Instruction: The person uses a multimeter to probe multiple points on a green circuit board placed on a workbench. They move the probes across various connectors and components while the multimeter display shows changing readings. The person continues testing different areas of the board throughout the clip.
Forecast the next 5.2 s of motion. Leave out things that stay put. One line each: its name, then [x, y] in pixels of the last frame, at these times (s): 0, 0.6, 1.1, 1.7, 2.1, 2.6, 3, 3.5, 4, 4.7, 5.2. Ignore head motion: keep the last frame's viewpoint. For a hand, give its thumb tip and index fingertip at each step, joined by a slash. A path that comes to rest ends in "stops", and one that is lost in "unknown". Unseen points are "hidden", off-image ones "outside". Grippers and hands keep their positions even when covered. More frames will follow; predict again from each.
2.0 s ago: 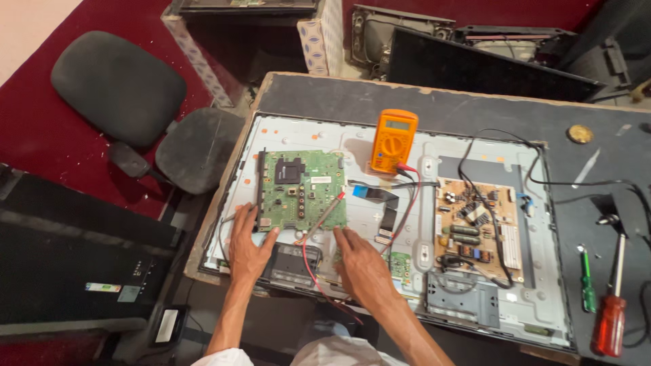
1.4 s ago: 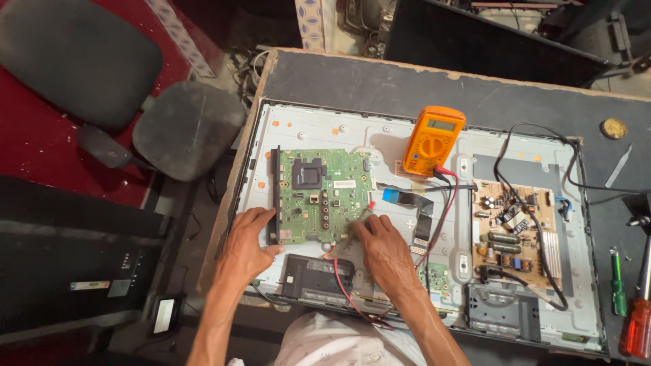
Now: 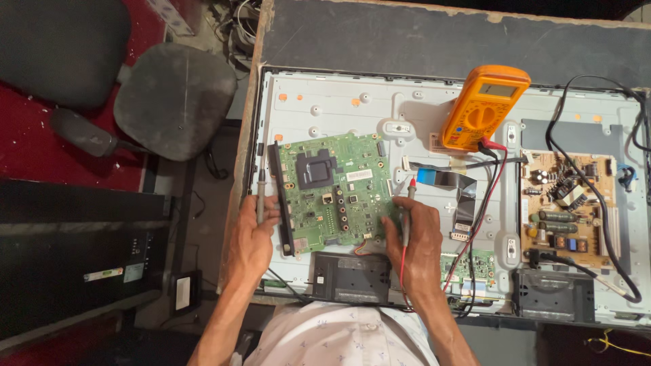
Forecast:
large green circuit board: [333, 193] [343, 182] stops
grey probe with red tip: [408, 211] [414, 218] [412, 216] [412, 217] [442, 217] [475, 206] [424, 198] [416, 188] [411, 186] stops
grey probe with black tip: [260, 199] [270, 189] [281, 196] [267, 194] [285, 188] [298, 151] [351, 162] [354, 154] stops
left hand: [266, 226]/[274, 207] [280, 209]/[283, 193] [284, 206]/[279, 185] [276, 200]/[270, 176] [274, 227]/[293, 169] [302, 162]/[324, 132] [375, 161]/[374, 150] [373, 148]/[375, 141] [377, 153]/[378, 144] stops
right hand: [386, 220]/[398, 202] [397, 224]/[404, 209] [396, 221]/[401, 206] [401, 219]/[403, 203] [433, 212]/[445, 187] [479, 201]/[467, 175] [408, 184]/[414, 178] [402, 174]/[407, 166] [398, 172]/[402, 159] stops

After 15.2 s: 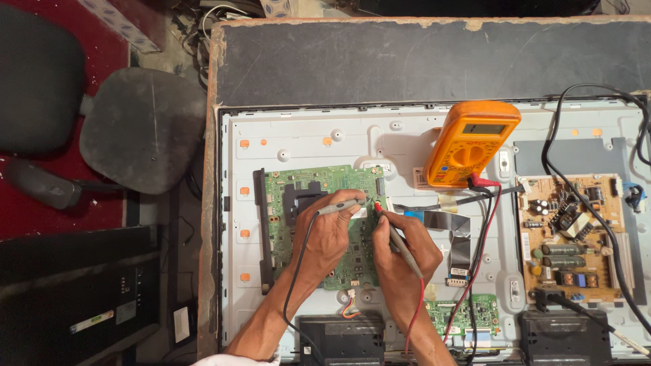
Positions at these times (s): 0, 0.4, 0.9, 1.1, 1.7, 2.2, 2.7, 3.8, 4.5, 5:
grey probe with red tip: [399, 241] [399, 240] [401, 239] [401, 240] [402, 240] [415, 234] [414, 223] [409, 216] stops
right hand: [382, 220]/[385, 213] [383, 219]/[385, 212] [385, 219]/[388, 212] [384, 218]/[386, 213] [384, 218]/[386, 214] [396, 213]/[398, 206] [394, 201]/[395, 207] [388, 197]/[389, 204] stops

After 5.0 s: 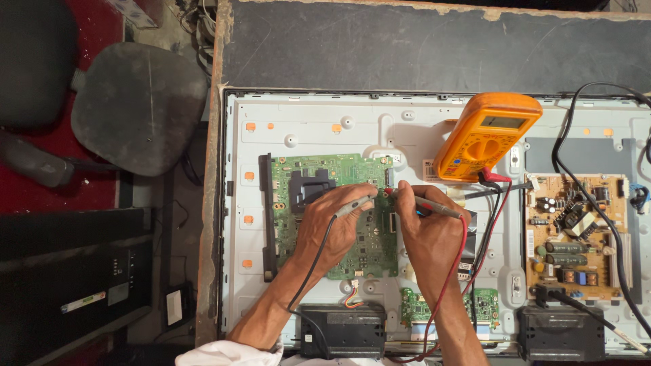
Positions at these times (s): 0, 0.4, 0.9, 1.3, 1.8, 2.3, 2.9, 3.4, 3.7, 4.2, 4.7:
grey probe with red tip: [424, 203] [425, 204] [425, 203] [426, 202] [442, 223] [436, 223] stops
right hand: [401, 186]/[402, 193] [402, 186]/[401, 194] [401, 185]/[402, 195] [404, 184]/[405, 195] [427, 199]/[417, 203] [419, 201]/[411, 204] [418, 200]/[411, 203] [418, 201]/[410, 203] [415, 200]/[410, 202] stops

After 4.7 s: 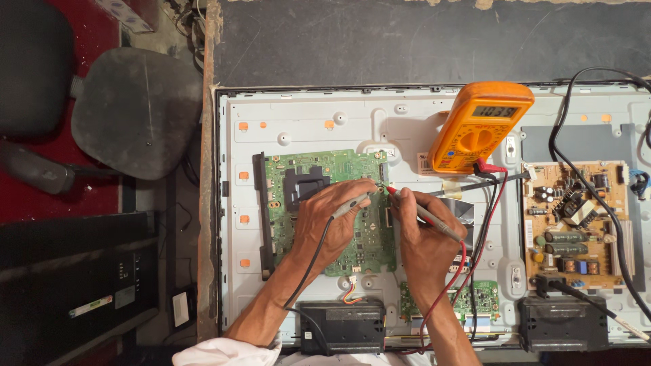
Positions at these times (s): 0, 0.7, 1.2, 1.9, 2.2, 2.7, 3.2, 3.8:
grey probe with red tip: [426, 216] [427, 215] [426, 214] [428, 216] [427, 216] [429, 221] [438, 247] [424, 254]
grey probe with black tip: [351, 204] [350, 204] [351, 205] [350, 204] [350, 205] [349, 201] [305, 219] [306, 225]
left hand: [368, 199]/[371, 183] [369, 200]/[371, 182] [368, 199]/[372, 183] [369, 199]/[373, 183] [367, 199]/[372, 184] [368, 197]/[371, 184] [328, 210]/[333, 191] [328, 221]/[331, 203]
right hand: [405, 194]/[403, 195] [407, 194]/[403, 194] [405, 193]/[401, 195] [409, 194]/[404, 196] [407, 194]/[402, 196] [410, 198]/[406, 202] [424, 222]/[415, 221] [406, 231]/[403, 230]

